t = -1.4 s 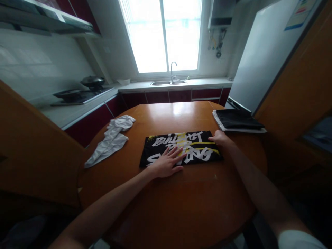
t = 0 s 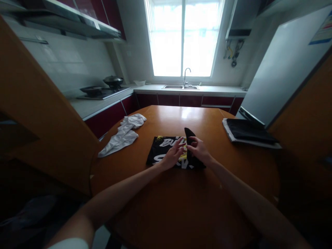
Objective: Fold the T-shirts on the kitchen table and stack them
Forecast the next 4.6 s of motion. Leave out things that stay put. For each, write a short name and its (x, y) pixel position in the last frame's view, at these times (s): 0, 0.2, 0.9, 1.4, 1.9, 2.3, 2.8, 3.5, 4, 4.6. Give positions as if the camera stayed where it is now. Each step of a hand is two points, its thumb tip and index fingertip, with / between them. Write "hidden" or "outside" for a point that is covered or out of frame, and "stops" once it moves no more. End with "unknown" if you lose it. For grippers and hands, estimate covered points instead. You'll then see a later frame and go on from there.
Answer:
black T-shirt with white and yellow print: (176, 151) (176, 151) (170, 149) (165, 151) stops
left hand: (184, 148)/(184, 138) (183, 149)/(186, 142) (165, 142)/(166, 133) (157, 149)/(160, 138) (158, 143)/(158, 132) (172, 156)/(174, 145) (169, 149)/(167, 139) (170, 146)/(170, 138) (170, 146)/(171, 138) (153, 135)/(153, 131)
right hand: (186, 146)/(187, 138) (185, 151)/(181, 144) (179, 162)/(176, 149) (182, 166)/(171, 158) (185, 168)/(171, 160) (185, 169)/(172, 159) (177, 179)/(172, 160) (172, 144)/(175, 135) (172, 153)/(174, 142) (171, 158)/(176, 146)

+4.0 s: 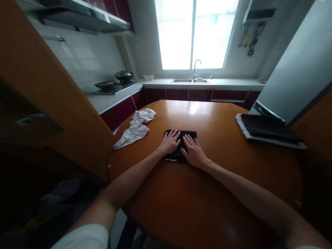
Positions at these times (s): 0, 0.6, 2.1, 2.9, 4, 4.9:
black T-shirt with white and yellow print: (180, 146) (180, 146) (180, 146) hidden (217, 139) (266, 105)
left hand: (181, 140)/(181, 133) (163, 129)/(163, 126) (180, 146)/(184, 139) (181, 145)/(183, 137) (181, 142)/(181, 137) (178, 146)/(179, 138)

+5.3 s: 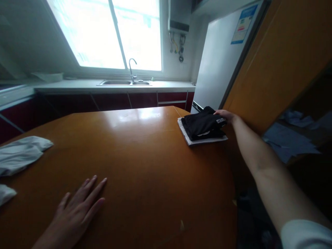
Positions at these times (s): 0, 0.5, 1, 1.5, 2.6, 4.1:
black T-shirt with white and yellow print: (203, 123) (202, 125) (202, 125) (201, 125) (201, 137) (201, 137)
white T-shirt: (15, 163) (15, 163) (15, 163) (15, 163) (15, 163) (10, 187)
left hand: (100, 199)/(105, 178) (100, 199)/(105, 180) (101, 198)/(105, 180) (101, 199)/(105, 180) (103, 197)/(106, 179) outside

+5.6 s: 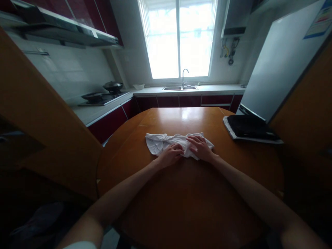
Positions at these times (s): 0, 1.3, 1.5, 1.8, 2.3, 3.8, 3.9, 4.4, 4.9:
white T-shirt: (178, 145) (179, 150) (177, 148) (178, 143) (179, 143) (181, 110) (183, 93) (184, 112) (185, 130)
left hand: (182, 156)/(185, 156) (164, 140)/(166, 138) (164, 141)/(166, 138) (182, 162)/(182, 153) (166, 137)/(168, 137) (157, 91)/(156, 92) (152, 73)/(151, 75) (160, 120)/(158, 120) unknown

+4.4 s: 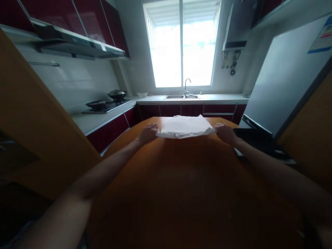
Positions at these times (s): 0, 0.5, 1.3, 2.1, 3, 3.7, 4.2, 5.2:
white T-shirt: (185, 127) (186, 147) (182, 175) (187, 179) (187, 179) (186, 171) (186, 166) (186, 166)
right hand: (217, 130)/(214, 132) (225, 161)/(216, 160) (220, 203)/(214, 205) (211, 226)/(202, 214) (229, 188)/(230, 173) (203, 133)/(202, 129) (200, 128)/(204, 125) (197, 189)/(193, 174)

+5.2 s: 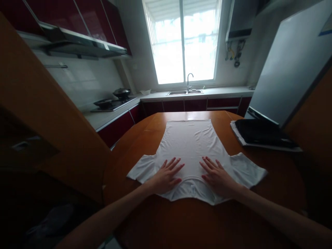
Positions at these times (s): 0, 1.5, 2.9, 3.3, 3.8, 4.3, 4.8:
left hand: (182, 178)/(185, 163) (158, 161)/(158, 151) (164, 148)/(165, 147) (166, 156)/(167, 154) (166, 152)/(165, 152) (164, 147)/(165, 147) (175, 155)/(174, 148)
right hand: (202, 173)/(198, 161) (185, 181)/(182, 166) (186, 177)/(182, 174) (174, 185)/(172, 184) (176, 175)/(168, 167) (178, 174)/(176, 177) (174, 180)/(173, 182)

